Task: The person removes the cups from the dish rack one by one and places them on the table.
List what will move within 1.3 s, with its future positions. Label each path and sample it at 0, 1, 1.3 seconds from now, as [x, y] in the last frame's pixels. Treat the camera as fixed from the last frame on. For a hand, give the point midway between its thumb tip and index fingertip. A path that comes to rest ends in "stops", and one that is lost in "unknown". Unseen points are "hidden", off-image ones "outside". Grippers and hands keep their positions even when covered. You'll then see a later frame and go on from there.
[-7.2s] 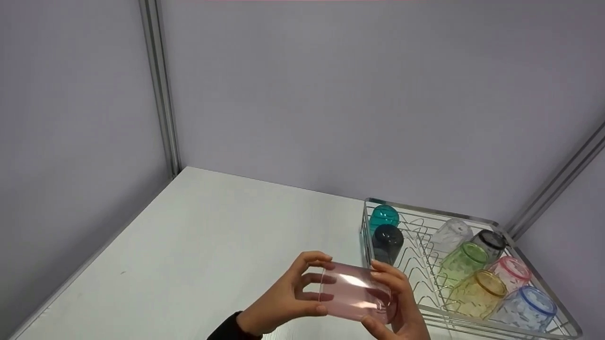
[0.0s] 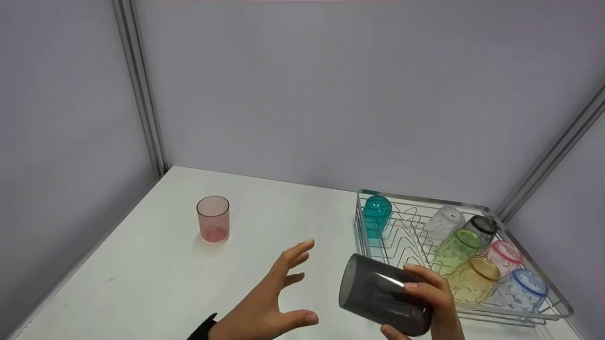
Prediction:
smooth dark gray cup: [385, 296] [359, 310] [352, 293]
left hand: [313, 276] [328, 293] [322, 276]
right hand: [390, 302] [368, 317] [369, 304]

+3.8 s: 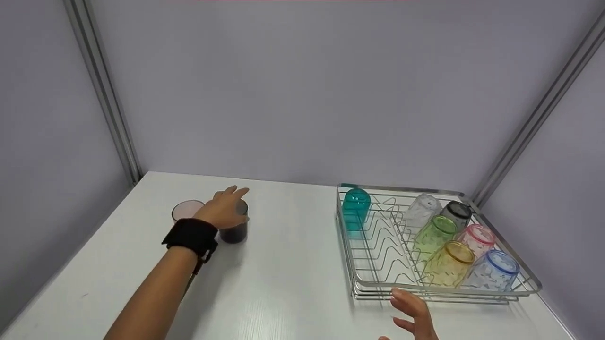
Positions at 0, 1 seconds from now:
left hand: [245, 204] [270, 305]
right hand: [386, 311] [362, 300]

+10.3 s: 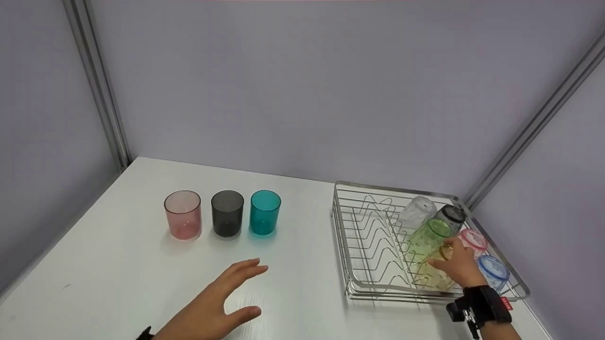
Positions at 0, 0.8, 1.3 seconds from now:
yellow faceted cup: [437, 268] [458, 243] [403, 261]
left hand: [264, 287] [268, 278] [293, 274]
right hand: [436, 252] [464, 229] [415, 257]

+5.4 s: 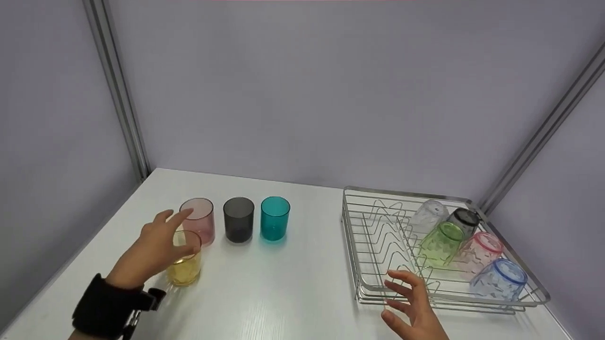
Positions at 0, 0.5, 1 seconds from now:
left hand: [196, 230] [274, 269] [289, 278]

